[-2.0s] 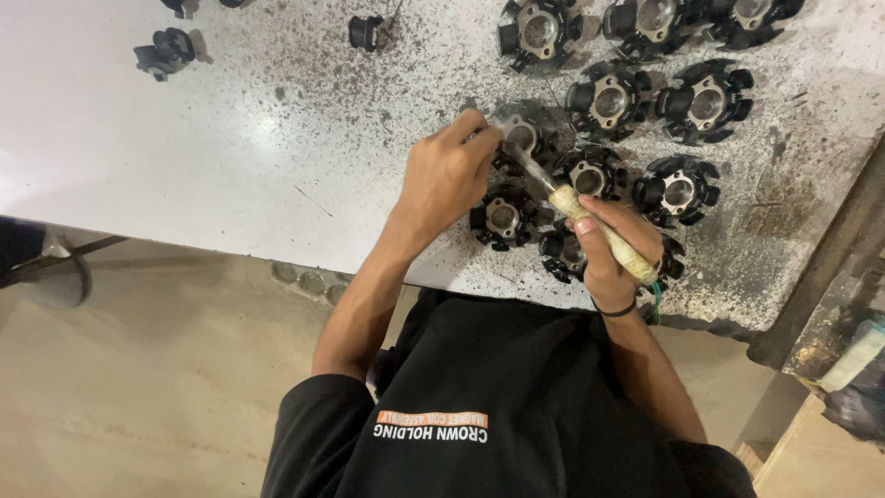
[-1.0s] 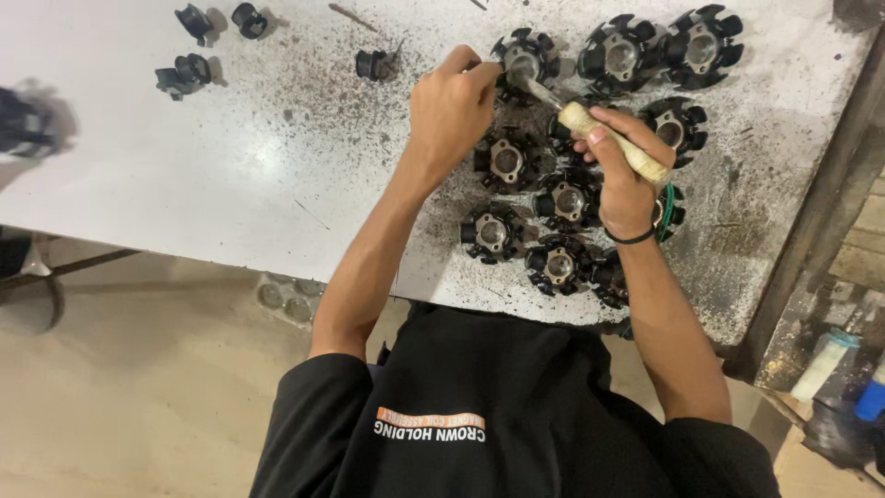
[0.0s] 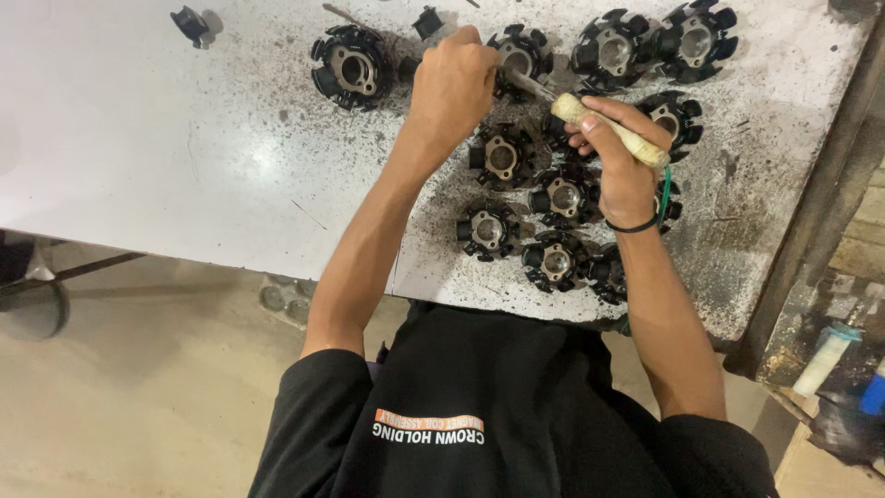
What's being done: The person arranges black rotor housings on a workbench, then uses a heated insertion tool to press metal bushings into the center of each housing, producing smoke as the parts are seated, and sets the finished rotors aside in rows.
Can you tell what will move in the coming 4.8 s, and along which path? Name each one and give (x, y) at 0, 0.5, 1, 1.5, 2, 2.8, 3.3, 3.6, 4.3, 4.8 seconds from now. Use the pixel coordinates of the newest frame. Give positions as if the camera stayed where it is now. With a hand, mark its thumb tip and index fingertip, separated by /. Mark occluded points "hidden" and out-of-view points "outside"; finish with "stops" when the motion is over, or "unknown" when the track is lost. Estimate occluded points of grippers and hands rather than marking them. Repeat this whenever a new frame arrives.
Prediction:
cream-handled soldering iron: (597, 125) (603, 120) (599, 121) (619, 120) (626, 123) (628, 120) (630, 125) (628, 122) (627, 123) (557, 102)
black rotor housing: (351, 68) (351, 68) (351, 68) (360, 84) (404, 132) (447, 75) stops
black rotor housing: hidden hidden hidden hidden (340, 76) (340, 76) (378, 121) (440, 163) stops
black rotor housing: hidden hidden hidden hidden hidden hidden (355, 73) (355, 73) (428, 241) (431, 237)
left hand: (490, 61)/(498, 60) (490, 65)/(494, 66) (494, 60)/(495, 62) (401, 93)/(342, 22) (426, 155)/(400, 78) (470, 112)/(436, 45) (408, 146)/(371, 129) (442, 158)/(407, 116) (450, 259)/(429, 232) (404, 62)/(418, 50)
right hand: (590, 121)/(587, 101) (596, 119)/(593, 98) (595, 120)/(593, 99) (620, 115)/(613, 97) (631, 116)/(623, 97) (632, 114)/(624, 95) (632, 119)/(625, 100) (633, 116)/(626, 100) (632, 116)/(623, 100) (549, 104)/(543, 84)

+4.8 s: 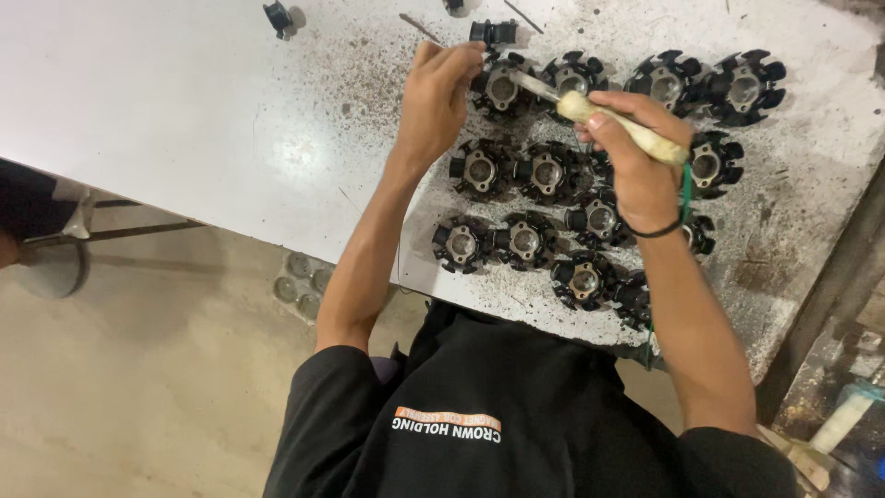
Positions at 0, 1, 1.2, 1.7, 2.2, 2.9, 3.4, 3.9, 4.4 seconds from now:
cream-handled soldering iron: (608, 122) (581, 130) (580, 131) (580, 131) (584, 130) (573, 138) (570, 209) stops
left hand: (468, 68)/(485, 59) (478, 87)/(486, 81) (474, 82)/(483, 82) (477, 85)/(484, 78) (480, 82)/(486, 74) (477, 85)/(482, 79) (443, 169)/(451, 158) (460, 170)/(463, 162) (457, 175)/(464, 162)
right hand: (601, 123)/(597, 103) (576, 124)/(569, 110) (573, 125)/(567, 112) (573, 124)/(567, 112) (579, 121)/(573, 108) (572, 132)/(570, 115) (565, 204)/(558, 189) (560, 200)/(553, 189) (561, 197)/(554, 185)

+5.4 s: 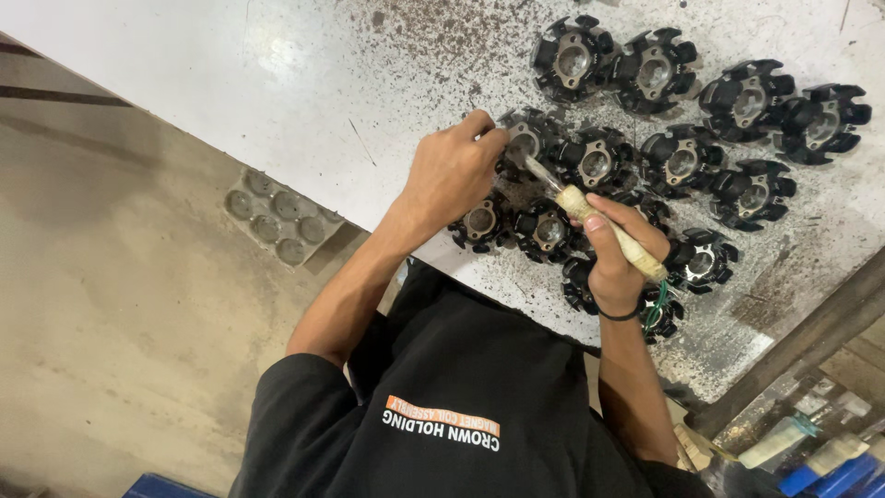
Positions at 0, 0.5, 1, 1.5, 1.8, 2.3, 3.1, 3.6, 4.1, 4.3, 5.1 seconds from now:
cream-handled soldering iron: (600, 224) (603, 225) (597, 222) (606, 222) (598, 223) (594, 223) (614, 231) (588, 281) (555, 300) (551, 292) (551, 280)
left hand: (485, 153)/(501, 138) (480, 152)/(488, 140) (484, 153)/(490, 140) (485, 153)/(495, 141) (490, 152)/(498, 145) (486, 160)/(499, 142) (482, 151)/(498, 128) (452, 196)/(468, 187) (443, 228)/(452, 214) (447, 226)/(452, 216) (448, 230)/(457, 211)
right hand: (595, 217)/(592, 199) (597, 219)/(597, 200) (593, 215)/(590, 197) (600, 213)/(596, 195) (594, 217)/(591, 197) (590, 216)/(587, 198) (611, 224)/(608, 206) (591, 278)/(589, 255) (551, 299)/(548, 275) (544, 293)/(542, 270) (546, 282)/(540, 259)

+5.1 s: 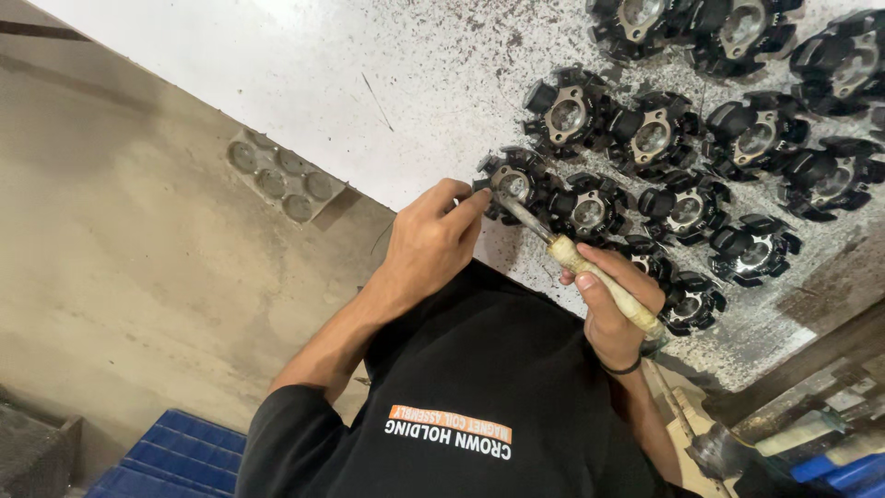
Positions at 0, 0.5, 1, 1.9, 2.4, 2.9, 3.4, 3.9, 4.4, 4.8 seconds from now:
cream-handled soldering iron: (590, 273) (593, 278) (586, 280) (662, 336) (697, 384) (756, 444) outside (818, 454) stops
white soldering iron with teal collar: (805, 429) (805, 429) (805, 429) (805, 429) (805, 429) (805, 429) (805, 429) (752, 474) (701, 351) (707, 362)
left hand: (477, 213)/(490, 192) (477, 211)/(487, 194) (482, 205)/(488, 192) (511, 165)/(528, 136) (526, 141)/(544, 130) (648, 426)/(679, 450) (664, 440)/(672, 443) (673, 424)/(681, 431) (682, 392)/(692, 393) (696, 383)/(711, 383)
right hand: (584, 275)/(579, 248) (581, 280)/(580, 252) (580, 281)/(577, 253) (666, 340)/(679, 313) (699, 384)/(710, 354) (765, 448)/(773, 427) outside (759, 472)/(774, 486) (690, 384)/(719, 384) (662, 383)/(718, 347)

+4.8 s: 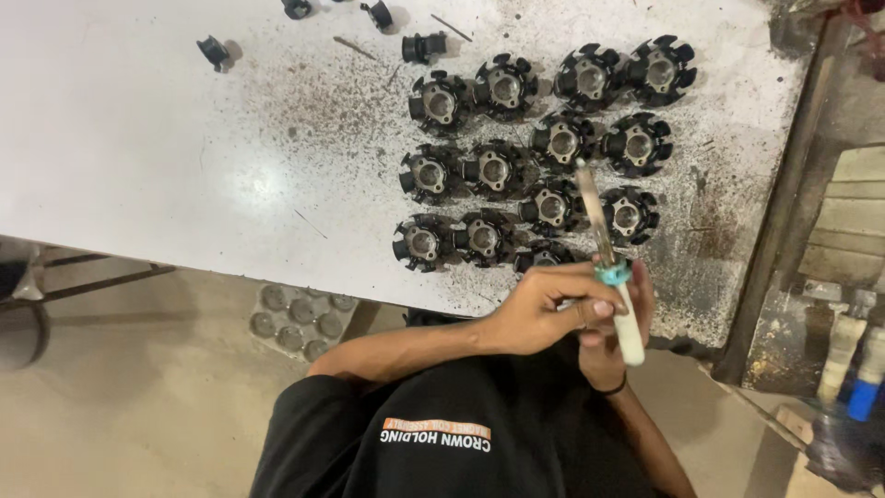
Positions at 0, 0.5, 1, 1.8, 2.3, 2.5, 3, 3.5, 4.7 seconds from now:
white soldering iron with teal collar: (617, 288) (739, 365) (794, 356) (785, 350) stops
blue soldering iron with cream wrap: outside outside outside (836, 469) (625, 320) (750, 387) outside (884, 362) hidden
blue-handled soldering iron: outside outside outside outside outside outside outside outside (627, 323)
left hand: (601, 301)/(615, 297) (581, 343)/(593, 346) (571, 340)/(575, 347) (586, 348)/(593, 356) (585, 328)/(595, 332) (566, 323)/(577, 330) (566, 341)/(575, 352) (597, 340)/(604, 347) (439, 250)/(456, 228)
right hand: (589, 319)/(623, 274) (756, 373)/(752, 338) (797, 377)/(778, 339) (835, 491)/outside (646, 382)/(670, 373) (748, 428)/(766, 431) outside outside (606, 321)/(604, 279)

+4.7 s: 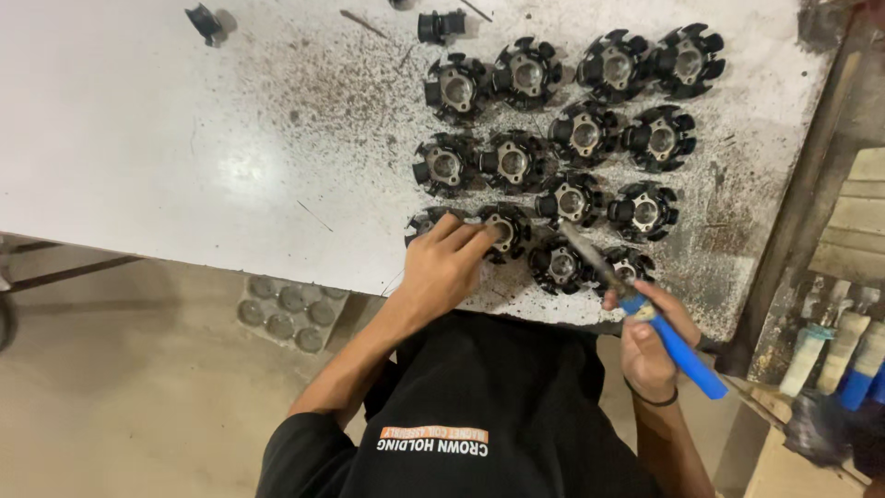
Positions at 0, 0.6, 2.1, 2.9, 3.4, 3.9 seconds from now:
blue-handled soldering iron: (655, 325) (588, 331) (604, 258) (645, 210) (637, 145) (636, 113)
left hand: (471, 253)/(492, 231) (452, 250)/(467, 230) (463, 168)/(478, 146) (451, 167)/(472, 141) (479, 79)/(494, 62) (501, 90)/(504, 69)
right hand: (642, 326)/(637, 283) (557, 315)/(566, 288) (568, 234)/(579, 214) (606, 185)/(610, 166) (600, 124)/(606, 104) (581, 103)/(590, 81)

